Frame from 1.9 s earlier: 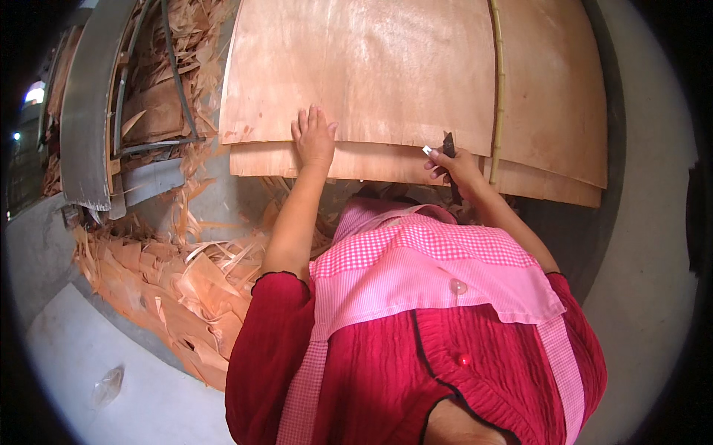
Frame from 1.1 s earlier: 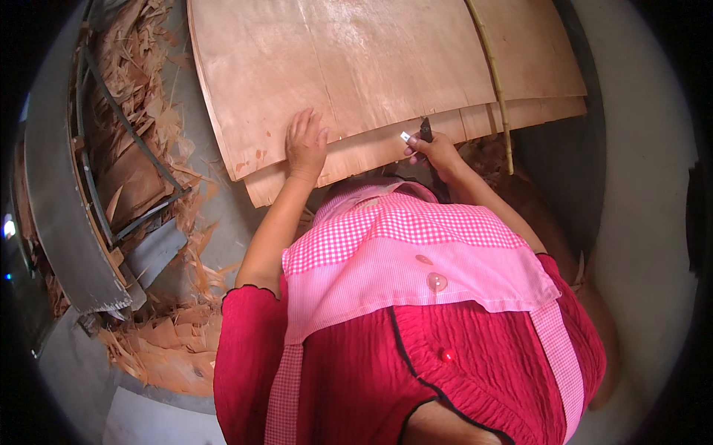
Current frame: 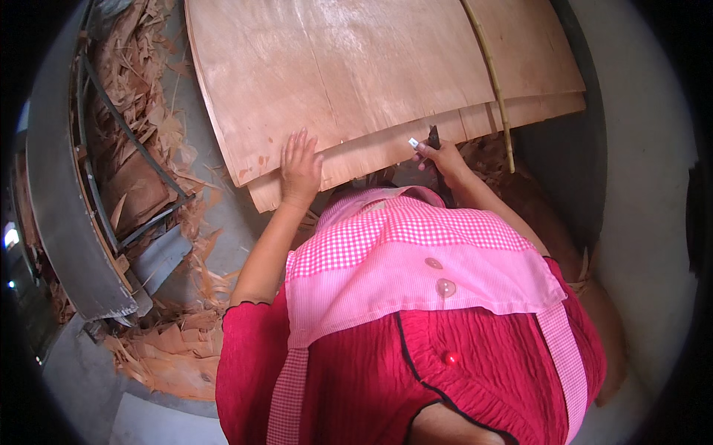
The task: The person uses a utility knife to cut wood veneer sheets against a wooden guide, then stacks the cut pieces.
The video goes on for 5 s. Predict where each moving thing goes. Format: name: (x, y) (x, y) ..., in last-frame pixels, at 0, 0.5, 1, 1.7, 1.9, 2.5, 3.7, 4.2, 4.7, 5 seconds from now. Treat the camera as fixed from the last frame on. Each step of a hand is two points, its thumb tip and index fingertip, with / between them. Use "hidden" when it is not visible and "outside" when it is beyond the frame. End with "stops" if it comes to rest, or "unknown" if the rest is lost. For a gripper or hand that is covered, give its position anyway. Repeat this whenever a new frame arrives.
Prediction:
long bamboo stick: (489, 61) (485, 34) outside (48, 257) (51, 280) (64, 311) (68, 321) (53, 310) (51, 302) (56, 286)
black utility knife: (436, 147) (506, 129) (501, 124) (136, 268) (132, 292) (121, 327) (107, 319) (79, 311) (68, 311) (77, 304)
short white tape piece: (413, 142) (495, 117) (483, 121) (116, 266) (114, 289) (123, 332) hidden hidden hidden hidden
left hand: (325, 157)/(315, 136) (319, 180)/(313, 158) (307, 241)/(297, 229) (209, 341)/(201, 339) (187, 346)/(179, 345) (135, 342)/(135, 338) (91, 335)/(92, 334) (82, 328)/(83, 328) (75, 322)/(75, 319) (78, 313)/(77, 312)
right hand: (418, 146)/(417, 150) (491, 124)/(497, 121) (479, 119)/(483, 122) (119, 266)/(123, 267) (117, 290)/(120, 291) (124, 333)/(125, 331) (106, 317)/(104, 313) (79, 313)/(77, 308) (66, 310)/(66, 309) (75, 303)/(76, 301)

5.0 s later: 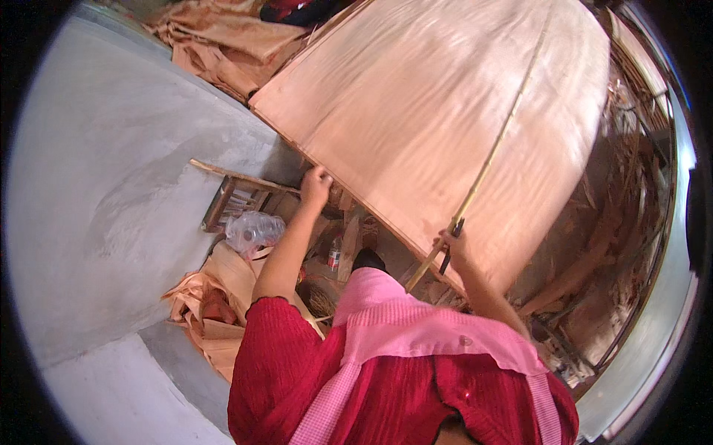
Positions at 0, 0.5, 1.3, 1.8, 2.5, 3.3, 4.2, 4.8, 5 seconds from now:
long bamboo stick: (504, 128) (446, 98) (466, 47) (373, 220) (358, 244) (465, 302) (563, 410) outside hidden
black utility knife: (451, 245) (400, 220) (412, 131) (514, 225) (498, 279) (495, 283) (597, 404) hidden hidden
large wrinkled veneer sheet: (446, 122) (403, 111) (474, 60) (505, 93) (513, 128) (568, 133) (650, 234) (657, 342) (657, 353)
left hand: (332, 180)/(328, 171) (297, 130)/(287, 139) (392, 144)/(395, 139) (379, 243)/(355, 225) (369, 226)/(353, 200) (508, 198)/(502, 170) (644, 320)/(652, 306) unknown
right hand: (446, 231)/(447, 228) (389, 219)/(393, 215) (403, 104)/(398, 120) (510, 203)/(503, 209) (496, 266)/(494, 265) (497, 266)/(491, 271) (607, 394)/(608, 387) unknown

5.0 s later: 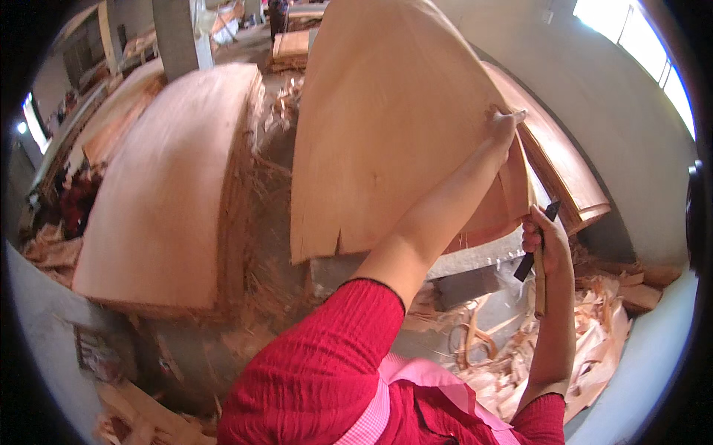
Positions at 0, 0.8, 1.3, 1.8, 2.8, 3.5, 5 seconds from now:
long bamboo stick: (539, 278) (566, 225) (556, 247) (547, 263) (568, 248) hidden (500, 174)
black utility knife: (537, 240) (561, 200) (555, 245) (548, 276) (571, 279) (566, 231) (511, 229)
large wrinkled veneer sheet: (396, 128) (402, 142) (428, 135) (419, 156) (418, 168) (433, 159) (410, 224)
left hand: (521, 113)/(504, 109) (414, 216)/(420, 203) (452, 217)/(456, 208) (441, 263)/(442, 256) (438, 251)/(443, 242) (440, 252)/(440, 247) (458, 291)/(457, 274)
right hand: (534, 206)/(532, 212) (551, 185)/(551, 187) (578, 206)/(582, 192) (540, 276)/(542, 276) (568, 277)/(569, 274) (563, 237)/(563, 240) (513, 230)/(511, 222)

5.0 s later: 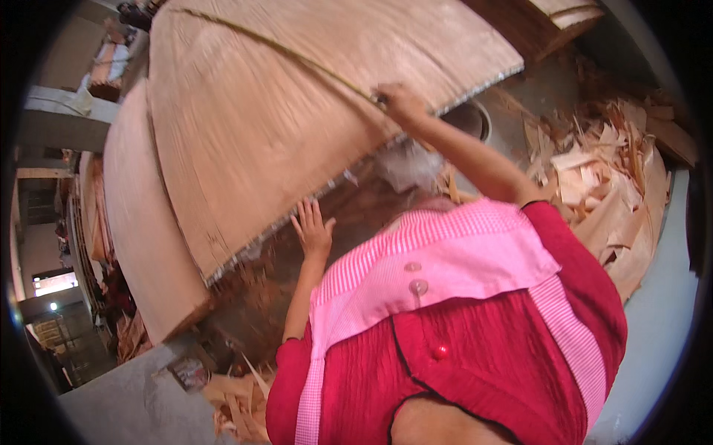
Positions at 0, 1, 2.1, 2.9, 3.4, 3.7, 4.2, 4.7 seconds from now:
long bamboo stick: (290, 53) (345, 93) stops
black utility knife: (381, 100) (463, 110) (278, 202) (427, 103) (505, 125) (494, 109) (575, 68) (502, 117)
short white tape piece: hidden (440, 123) (260, 217) hidden hidden hidden hidden hidden
long white tape strip: hidden hidden hidden hidden hidden (482, 126) (535, 97) (496, 127)
left hand: (333, 219)/(317, 202) (453, 133)/(441, 123) (268, 221)/(255, 220) (290, 224)/(275, 220) (425, 155)/(415, 155) (513, 134)/(509, 131) (487, 130)/(483, 127) (487, 129)/(484, 125)
right hand: (385, 101)/(376, 89) (447, 118)/(436, 119) (267, 214)/(273, 215) (409, 104)/(407, 108) (497, 130)/(488, 131) (494, 115)/(488, 120) (568, 71)/(561, 69) (504, 123)/(502, 125)

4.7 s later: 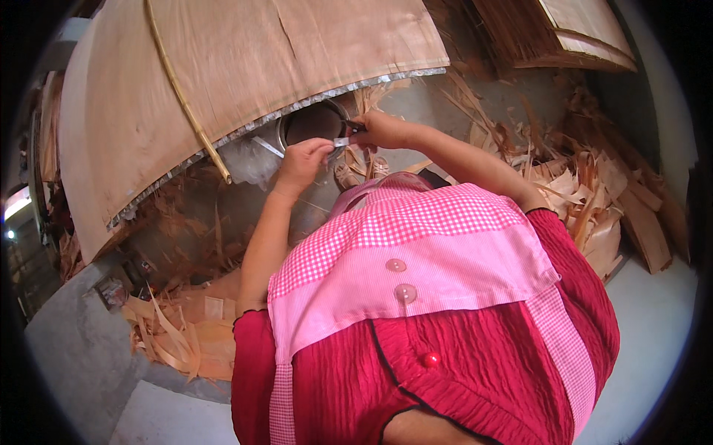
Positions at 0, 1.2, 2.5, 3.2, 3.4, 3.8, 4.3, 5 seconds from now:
black utility knife: (359, 129) (353, 127) (212, 253) (159, 179) (150, 163) (132, 126) (196, 257) (288, 315)
long white tape strip: (340, 142) (273, 236) (237, 178) hidden hidden hidden hidden hidden
veneer scrap with dark knot: hidden (284, 346) (284, 346) (353, 302) (351, 305) (353, 327) (296, 289) (296, 289)
veneer scrap with taped edge: hidden hidden hidden hidden hidden hidden (343, 356) (423, 313)
left hand: (320, 145)/(323, 136) (213, 316)/(217, 316) (280, 302)/(277, 304) (441, 307)/(445, 316) (445, 309)/(445, 308) (375, 422)/(370, 422) (297, 380)/(293, 379) (367, 369)/(365, 368)
right hand: (354, 139)/(356, 139) (341, 146)/(321, 140) (204, 264)/(203, 259) (83, 121)/(79, 118) (100, 109)/(95, 107) (137, 131)/(132, 131) (208, 263)/(209, 265) (297, 322)/(298, 320)

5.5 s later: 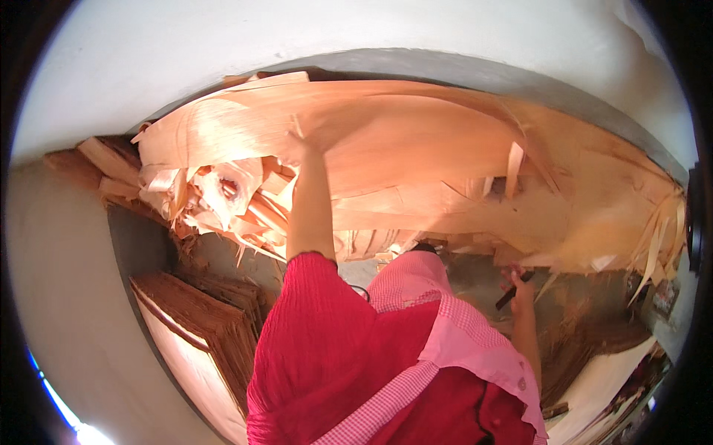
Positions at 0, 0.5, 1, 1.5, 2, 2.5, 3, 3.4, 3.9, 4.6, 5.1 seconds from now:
black utility knife: (514, 290) (513, 289) (531, 261) (628, 353) (499, 404) (490, 412) (514, 400) (518, 410) (532, 430) (524, 399) (500, 420)
long narrow veneer strip: (223, 128) (206, 121) (294, 144) (452, 208) (518, 339) (581, 426) outside outside outside outside outside
left hand: (296, 125)/(292, 129) (155, 131)/(155, 136) (440, 169)/(444, 173) (378, 207)/(387, 203) (543, 294)/(545, 283) outside outside outside (545, 423)/(542, 421) (533, 419)/(530, 420) (515, 436)/(517, 439)
right hand: (514, 272)/(513, 263) (512, 270)/(510, 261) (527, 251)/(523, 235) (642, 344)/(650, 324) (522, 397)/(522, 391) (499, 411)/(496, 407) (528, 398)/(527, 394) (526, 407)/(528, 405) (538, 431)/(539, 428) (532, 396)/(527, 397) (507, 416)/(507, 414)

